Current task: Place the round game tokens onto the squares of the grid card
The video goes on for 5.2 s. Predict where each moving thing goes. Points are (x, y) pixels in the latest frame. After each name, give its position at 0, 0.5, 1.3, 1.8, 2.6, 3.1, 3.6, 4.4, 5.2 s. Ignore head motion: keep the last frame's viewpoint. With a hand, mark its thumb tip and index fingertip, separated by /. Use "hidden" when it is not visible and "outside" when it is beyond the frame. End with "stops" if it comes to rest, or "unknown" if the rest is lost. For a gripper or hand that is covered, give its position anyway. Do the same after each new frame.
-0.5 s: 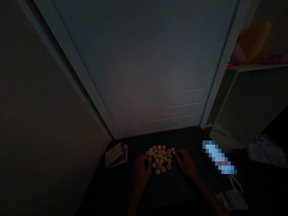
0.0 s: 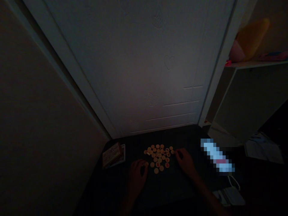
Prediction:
left hand: (147, 166)/(146, 163) (150, 155)/(150, 152) (156, 161)/(155, 149) (153, 159)/(152, 150) (148, 168)/(148, 156) (146, 174)/(143, 162) stops
right hand: (176, 152)/(175, 152) (176, 152)/(175, 152) (177, 151)/(175, 152) (177, 151)/(175, 152) (177, 151)/(175, 151) (167, 154)/(164, 148) (163, 151)/(161, 146) (157, 154)/(155, 148) (160, 166)/(157, 157)

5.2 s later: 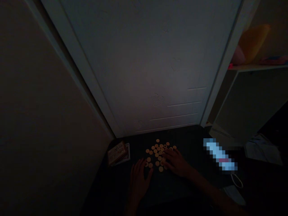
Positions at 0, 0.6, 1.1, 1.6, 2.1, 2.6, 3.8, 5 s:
left hand: (150, 170)/(147, 160) (150, 170)/(147, 161) (150, 170)/(147, 161) (168, 176)/(167, 162) (164, 166)/(163, 154) (164, 157)/(163, 147) (150, 161)/(147, 152) (148, 161)/(146, 152)
right hand: (165, 164)/(162, 155) (162, 168)/(158, 159) (165, 176)/(160, 166) (179, 175)/(172, 164) (173, 170)/(170, 156) (170, 157)/(168, 148) (183, 157)/(178, 151) (181, 152)/(178, 148)

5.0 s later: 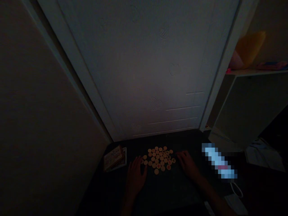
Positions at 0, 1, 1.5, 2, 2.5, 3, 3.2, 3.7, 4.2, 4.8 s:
round token with red mark: (171, 152) (171, 152) (170, 151) (174, 148) (173, 153) (176, 155) stops
round token with black mark: hidden hidden hidden hidden hidden hidden hidden (142, 159) (141, 161) (140, 165)
right hand: (179, 157)/(176, 154) (177, 150)/(175, 150) (172, 153)/(167, 151) (174, 149)/(173, 149) (172, 154)/(172, 153) (184, 165)/(182, 161) (186, 167)/(183, 164) stops

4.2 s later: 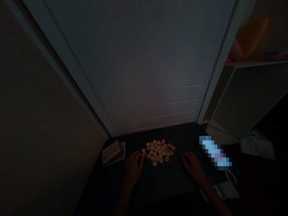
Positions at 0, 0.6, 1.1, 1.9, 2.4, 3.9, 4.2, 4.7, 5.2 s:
round token with red mark: (154, 164) (154, 164) (154, 164) (154, 164) (155, 164) (149, 161) (148, 161) (150, 162) (152, 162)
left hand: (143, 157)/(143, 156) (142, 158)/(138, 153) (148, 167)/(148, 161) (154, 167)/(153, 165) (157, 167)/(154, 163) (149, 162)/(150, 159) (151, 163)/(149, 158) (152, 164)/(150, 159) (153, 166)/(151, 160)
right hand: (183, 157)/(181, 156) (183, 157)/(181, 156) (183, 157)/(181, 156) (165, 168)/(162, 162) (166, 165)/(163, 162) stops

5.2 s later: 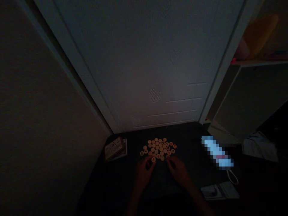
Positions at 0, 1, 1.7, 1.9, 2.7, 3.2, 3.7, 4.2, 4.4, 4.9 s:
round token with red mark: (162, 158) (163, 159) (165, 163) (165, 164) (171, 154) stops
right hand: (168, 161)/(165, 161) (167, 165)/(163, 158) (165, 168)/(163, 159) (165, 167)/(163, 161) (174, 156)/(169, 154) (172, 156)/(167, 158) (171, 156)/(168, 153) (174, 155)/(171, 149) stops

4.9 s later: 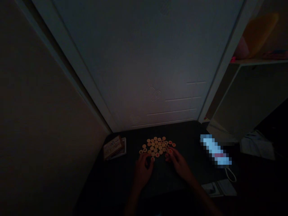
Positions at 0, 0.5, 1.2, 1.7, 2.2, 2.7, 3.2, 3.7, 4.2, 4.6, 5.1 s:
round token with red mark: (171, 152) (163, 160) stops
left hand: (152, 160)/(152, 156) (152, 159)/(151, 156) (146, 161)/(151, 152) (150, 160)/(151, 155) (147, 158)/(150, 157) (147, 158)/(148, 155) (148, 158)/(147, 153) (148, 158)/(147, 154) (154, 162)/(154, 153) (147, 160)/(150, 151) (153, 162)/(154, 155)
right hand: (171, 153)/(169, 148) (164, 163)/(162, 159) (167, 160)/(164, 158) stops

